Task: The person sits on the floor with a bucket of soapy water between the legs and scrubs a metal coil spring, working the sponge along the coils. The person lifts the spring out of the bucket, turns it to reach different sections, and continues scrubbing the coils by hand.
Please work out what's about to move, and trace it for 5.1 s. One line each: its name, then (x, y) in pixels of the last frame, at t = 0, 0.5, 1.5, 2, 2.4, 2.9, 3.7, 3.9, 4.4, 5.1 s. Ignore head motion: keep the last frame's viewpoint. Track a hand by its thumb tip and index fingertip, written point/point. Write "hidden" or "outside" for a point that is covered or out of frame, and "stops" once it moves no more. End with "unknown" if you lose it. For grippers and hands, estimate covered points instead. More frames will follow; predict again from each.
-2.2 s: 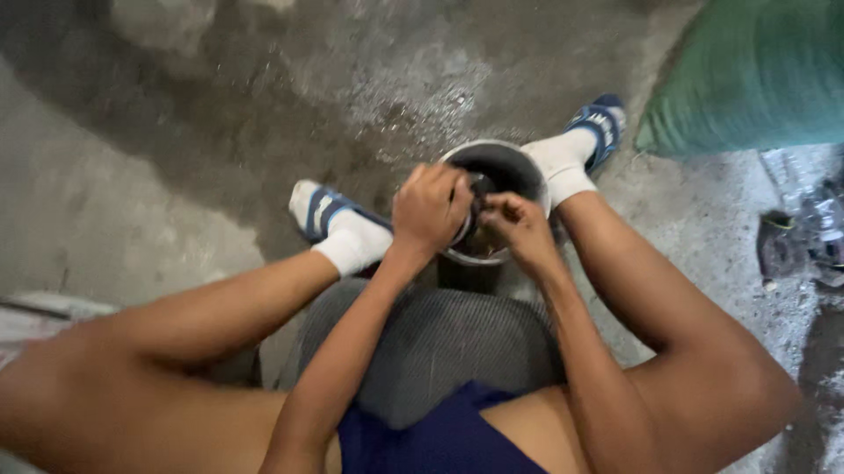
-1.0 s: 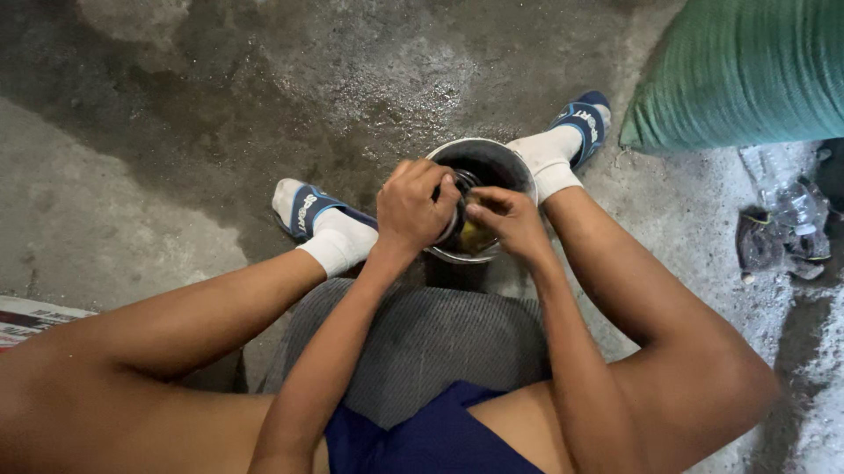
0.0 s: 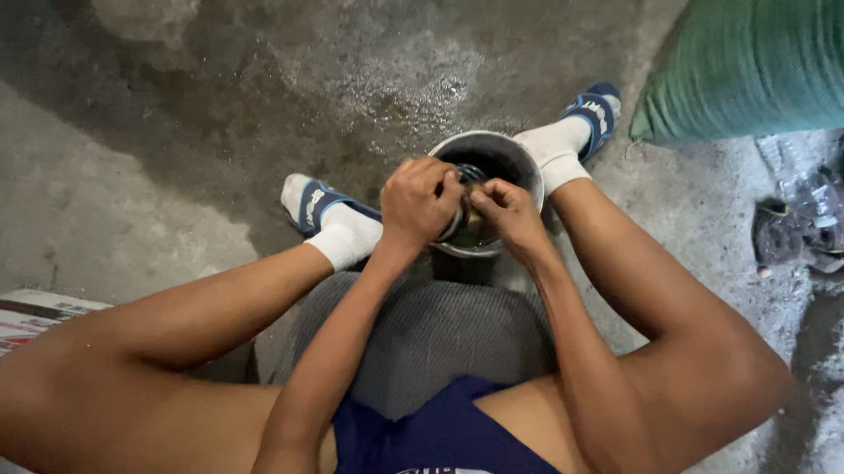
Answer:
yellow and dark scrubbing sponge: (475, 216) (472, 205) (477, 211) (480, 216) (468, 216) (460, 210) (503, 217) (483, 223) (479, 222) (498, 201)
right hand: (471, 191)/(480, 208) (484, 181)/(477, 202) (482, 184)/(481, 202) (474, 193)/(479, 206) (470, 191)/(475, 203) (470, 189)/(475, 202) (506, 201)/(507, 191) (486, 207)/(492, 201) (478, 204)/(489, 203) (505, 180)/(495, 180)

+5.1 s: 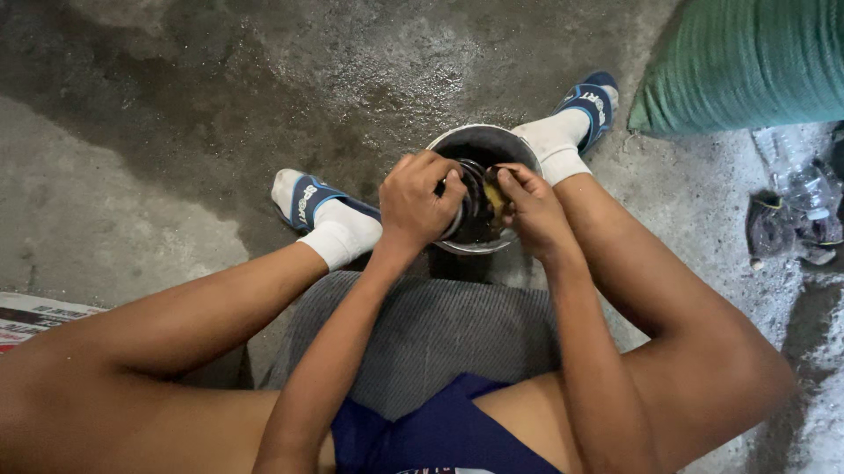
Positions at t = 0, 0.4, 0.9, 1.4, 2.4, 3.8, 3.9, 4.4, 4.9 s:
yellow and dark scrubbing sponge: (494, 195) (502, 198) (493, 204) (494, 211) (481, 214) (473, 211) (468, 210) (476, 210) (508, 190)
right hand: (501, 173)/(491, 173) (484, 195)/(487, 189) (490, 185)/(479, 182) (491, 201)/(485, 190) (476, 196)/(470, 190) (474, 186)/(469, 186) (479, 178)/(476, 186) (468, 188)/(465, 191) (523, 157)/(517, 166)

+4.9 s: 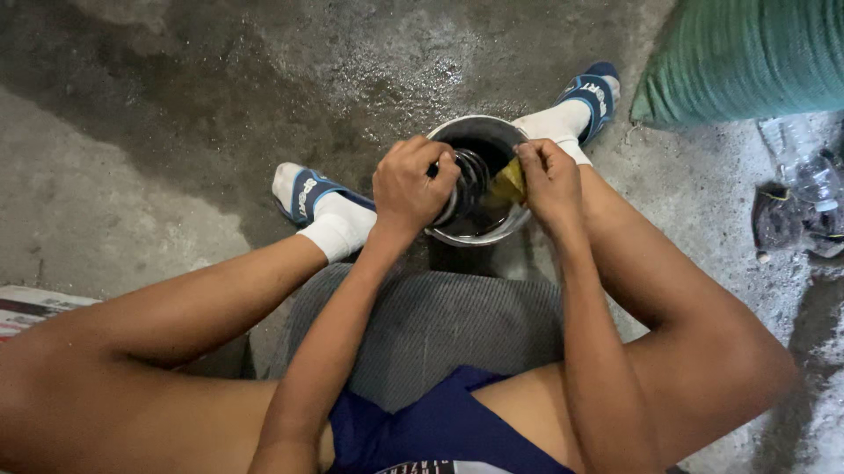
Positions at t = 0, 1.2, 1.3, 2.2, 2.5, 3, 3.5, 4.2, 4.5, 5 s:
yellow and dark scrubbing sponge: (508, 183) (473, 211) (475, 205) (473, 204) (474, 201) (476, 211) stops
right hand: (523, 150)/(517, 159) (477, 194)/(473, 189) (476, 180)/(475, 186) (469, 181)/(465, 195) (479, 174)/(477, 192) (473, 196)/(463, 189) (477, 187)/(470, 192) (475, 191)/(467, 183) stops

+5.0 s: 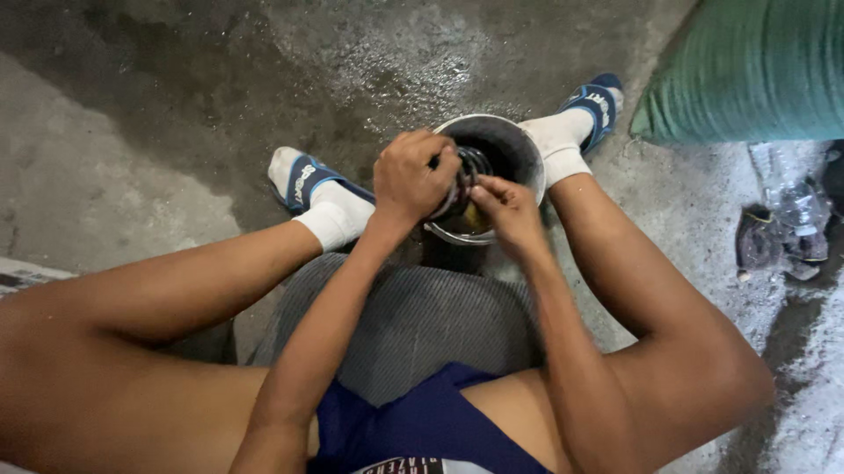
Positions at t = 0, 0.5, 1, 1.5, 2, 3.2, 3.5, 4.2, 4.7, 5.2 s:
yellow and dark scrubbing sponge: (473, 212) (463, 204) (471, 213) (469, 206) (472, 208) (477, 213) (473, 187) (475, 203) (477, 189) (475, 201)
right hand: (473, 190)/(464, 183) (473, 179)/(468, 186) (461, 191)/(452, 190) (469, 179)/(463, 181) (467, 187)/(458, 190) (479, 193)/(471, 194) (475, 158)/(470, 182) (476, 177)/(478, 188) (485, 158)/(494, 182) (476, 168)/(481, 192)

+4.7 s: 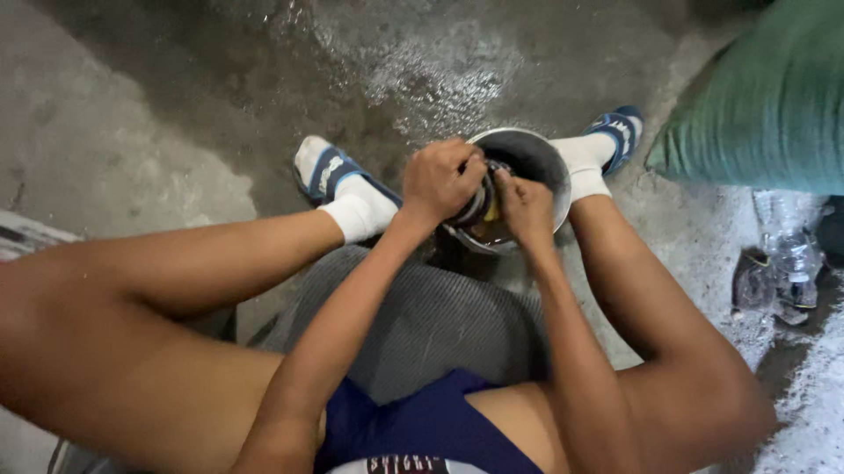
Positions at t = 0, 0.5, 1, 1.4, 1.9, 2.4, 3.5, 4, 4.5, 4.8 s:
black metal coil spring: (477, 192) (477, 190) (480, 190) (481, 188) (485, 187) (495, 191) (507, 186) (502, 191) (488, 193) (489, 195)
yellow and dark scrubbing sponge: (492, 203) (490, 214) (492, 219) (498, 219) (527, 217) (546, 221) hidden (574, 197) (537, 197) (532, 204)
left hand: (477, 156)/(472, 161) (475, 156)/(474, 160) (475, 159)/(475, 161) (473, 156)/(474, 158) (477, 152)/(475, 153) (497, 153)/(493, 152) (518, 150)/(509, 154) (510, 152)/(503, 152) (487, 156)/(484, 155) (486, 157)/(482, 158)
right hand: (504, 174)/(509, 197) (495, 182)/(496, 206) (497, 192)/(489, 203) (495, 199)/(490, 208) (527, 190)/(538, 188) (575, 194)/(579, 182) (542, 211)/(547, 205) (573, 191)/(564, 187) (539, 187)/(533, 175) (533, 187)/(531, 182)

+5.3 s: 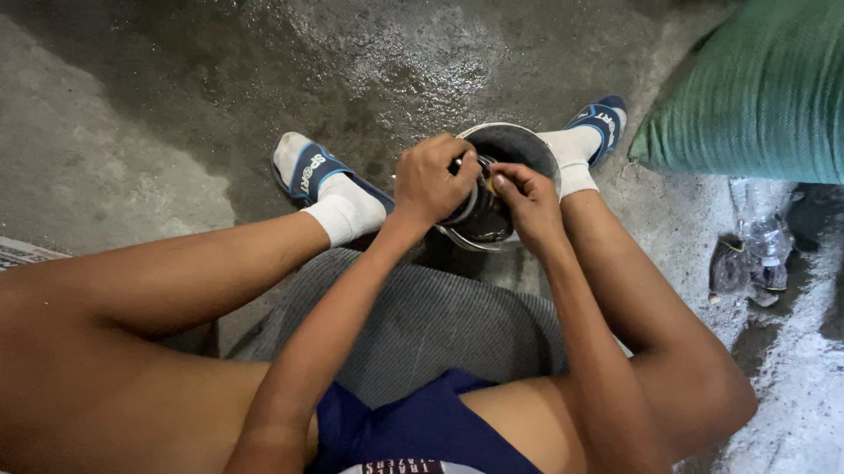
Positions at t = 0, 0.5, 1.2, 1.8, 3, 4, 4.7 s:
left hand: (472, 154)/(468, 153) (467, 159)/(460, 162) (467, 164)/(462, 167) (464, 161)/(458, 162) (452, 146)/(450, 150) (514, 214)/(504, 215) (494, 219)/(482, 216)
right hand: (495, 179)/(488, 170) (490, 174)/(489, 184) (488, 172)/(492, 185) (484, 214)/(487, 190) (493, 151)/(488, 163) (536, 202)/(541, 188) (553, 242)/(561, 211)

